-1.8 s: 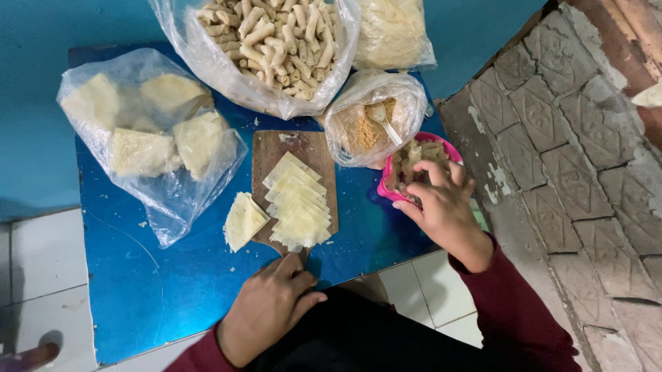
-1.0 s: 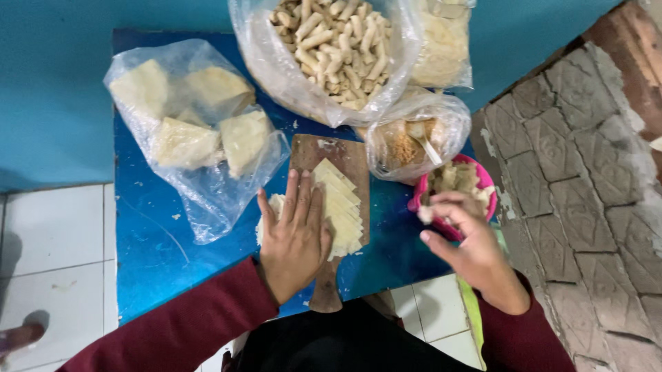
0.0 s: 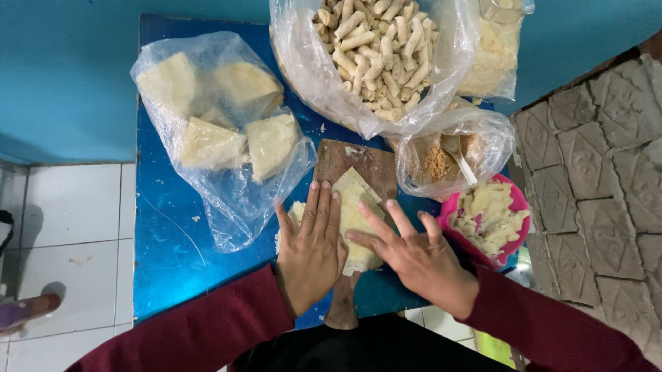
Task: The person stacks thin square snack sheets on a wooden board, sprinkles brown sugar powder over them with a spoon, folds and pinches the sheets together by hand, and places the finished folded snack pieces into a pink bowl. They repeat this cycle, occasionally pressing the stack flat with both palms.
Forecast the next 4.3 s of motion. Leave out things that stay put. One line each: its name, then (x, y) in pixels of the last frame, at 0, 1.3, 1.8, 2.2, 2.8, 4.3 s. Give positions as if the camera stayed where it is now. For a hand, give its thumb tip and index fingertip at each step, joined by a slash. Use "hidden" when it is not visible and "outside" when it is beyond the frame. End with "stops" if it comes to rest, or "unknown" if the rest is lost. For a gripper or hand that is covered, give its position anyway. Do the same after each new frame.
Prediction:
left hand: (341, 239)/(332, 193) (343, 228)/(337, 185) (344, 229)/(336, 186) (347, 227)/(338, 184) (343, 223)/(336, 180) (337, 225)/(336, 189)
right hand: (396, 240)/(348, 228) (401, 181)/(357, 162) (392, 171)/(354, 149) (405, 236)/(354, 220) (411, 230)/(374, 205) (419, 232)/(402, 215)

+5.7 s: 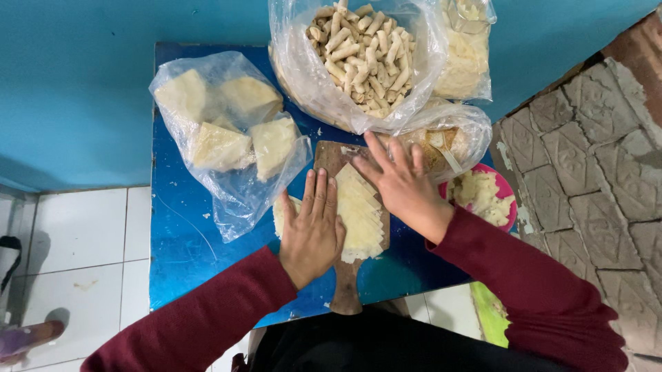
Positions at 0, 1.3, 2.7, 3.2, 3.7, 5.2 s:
small white plastic spoon: (447, 154) (447, 154) (447, 131) (454, 155) (455, 141) (389, 224)
left hand: (338, 219)/(329, 179) (338, 217)/(329, 178) (339, 205)/(332, 168) (348, 220)/(341, 204) (344, 236)/(331, 226) (334, 236)/(332, 224)
right hand: (386, 175)/(355, 154) (394, 226)/(350, 206) (444, 134)/(445, 121) (456, 157)/(451, 151) (465, 134)/(457, 132) (418, 222)/(409, 219)

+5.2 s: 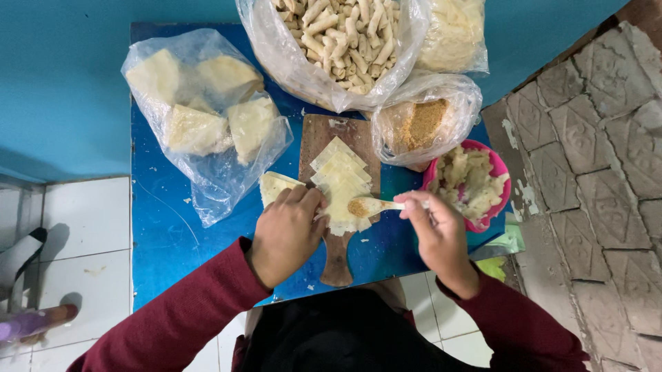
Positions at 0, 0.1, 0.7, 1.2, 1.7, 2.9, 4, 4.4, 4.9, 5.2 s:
small white plastic spoon: (379, 206) (376, 208) (423, 156) (436, 125) stops
thin pale yellow pastry sheet: (343, 217) (343, 217) (343, 217) (343, 217) (346, 218) (346, 220) (345, 210) (347, 212) (347, 205) (346, 197)
left hand: (323, 219)/(320, 206) (324, 220)/(320, 209) (327, 224)/(328, 216) (331, 219)/(324, 214) (330, 217)/(328, 209) (342, 225)/(343, 217) (345, 212)/(334, 206) (343, 222)/(339, 211) (342, 210)/(339, 206) (341, 203)/(340, 200)
right hand: (409, 203)/(401, 200) (402, 212)/(396, 207) (430, 191)/(428, 181) (376, 215)/(383, 207) (366, 227)/(371, 223) (351, 220)/(357, 206) (354, 214)/(360, 210) (359, 218)/(356, 208) (356, 209)/(356, 205) (357, 206)/(355, 198)

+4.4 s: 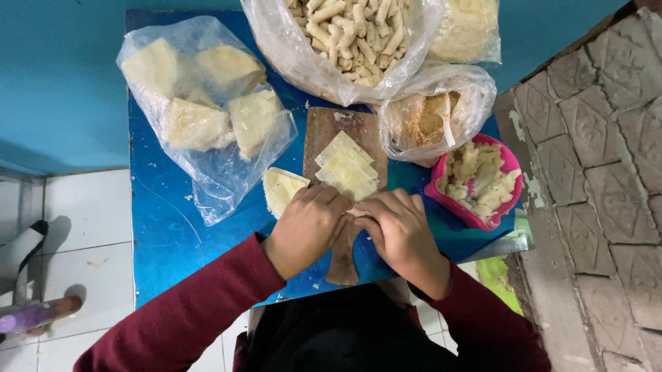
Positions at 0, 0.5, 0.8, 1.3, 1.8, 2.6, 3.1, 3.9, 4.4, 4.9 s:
small white plastic spoon: (447, 121) (447, 121) (447, 121) (447, 121) (447, 121) (447, 121) (449, 113) (452, 103) (453, 102) (421, 162)
thin pale yellow pastry sheet: (353, 211) (352, 204) (352, 196) (351, 197) (349, 195) (355, 175) (442, 57) hidden hidden hidden
left hand: (348, 221)/(344, 210) (347, 209)/(344, 205) (346, 201)/(346, 199) (339, 214)/(343, 203) (339, 214)/(340, 202) (340, 200)/(332, 183) (340, 195)/(338, 158) (334, 188)/(330, 159) (336, 192)/(329, 171) (337, 213)/(323, 205)
right hand: (364, 217)/(362, 207) (361, 207)/(361, 203) (362, 205)/(360, 196) (360, 207)/(359, 201) (359, 205)/(359, 197) (356, 188)/(355, 175) (407, 79)/(458, 44) (453, 108)/(454, 100) (479, 88)/(471, 85) (467, 155)/(455, 152)

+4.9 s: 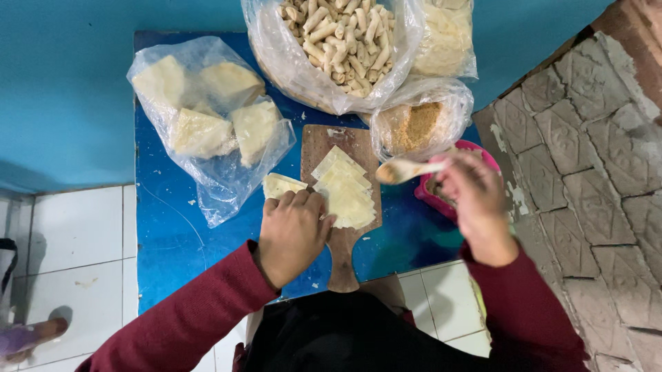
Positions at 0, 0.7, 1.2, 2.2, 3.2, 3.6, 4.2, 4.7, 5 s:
small white plastic spoon: (410, 169) (385, 203) (424, 123) stops
thin pale yellow pastry sheet: (349, 210) (349, 210) (349, 210) (354, 217) (350, 204) (346, 204) (347, 202) (346, 196) (346, 187)
left hand: (333, 218)/(318, 212) (329, 220)/(320, 216) (337, 221)/(332, 216) (343, 228)/(351, 216) (340, 211)/(337, 207) (340, 212)/(337, 205) (333, 219)/(339, 204) (332, 210)/(334, 202) (331, 204)/(336, 193)
right hand: (451, 162)/(440, 159) (405, 227)/(398, 221) (399, 187)/(404, 171) (365, 220)/(367, 206) (352, 210)/(355, 202) (353, 208)/(352, 205) (352, 210)/(353, 207) (353, 203)/(354, 199) (358, 200)/(348, 192)

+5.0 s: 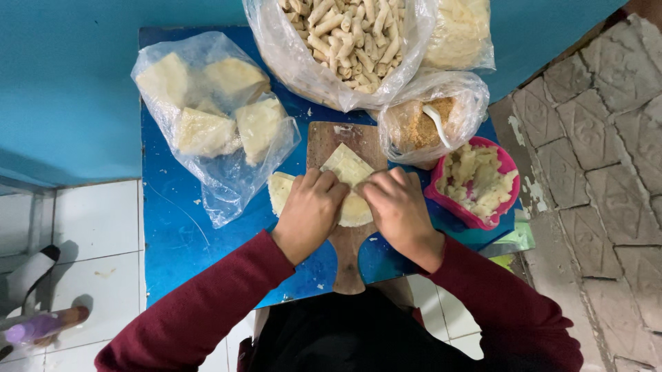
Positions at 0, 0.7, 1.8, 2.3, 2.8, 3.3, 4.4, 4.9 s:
small white plastic spoon: (435, 119) (435, 119) (443, 110) (441, 150) (374, 203) (433, 141) stops
thin pale yellow pastry sheet: (353, 187) (369, 177) hidden hidden hidden hidden hidden hidden
left hand: (339, 202)/(344, 191) (358, 200)/(356, 180) (348, 192)/(340, 183) (339, 221)/(326, 212) (337, 221)/(324, 217) (350, 215)/(348, 200) (355, 228)/(356, 214) (350, 238)/(352, 226)
right hand: (366, 198)/(357, 190) (373, 187)/(369, 163) (452, 103)/(452, 100) (466, 151)/(458, 149) (402, 217)/(395, 205) (445, 163)/(446, 148) (376, 229)/(380, 217) (377, 239)/(365, 225)

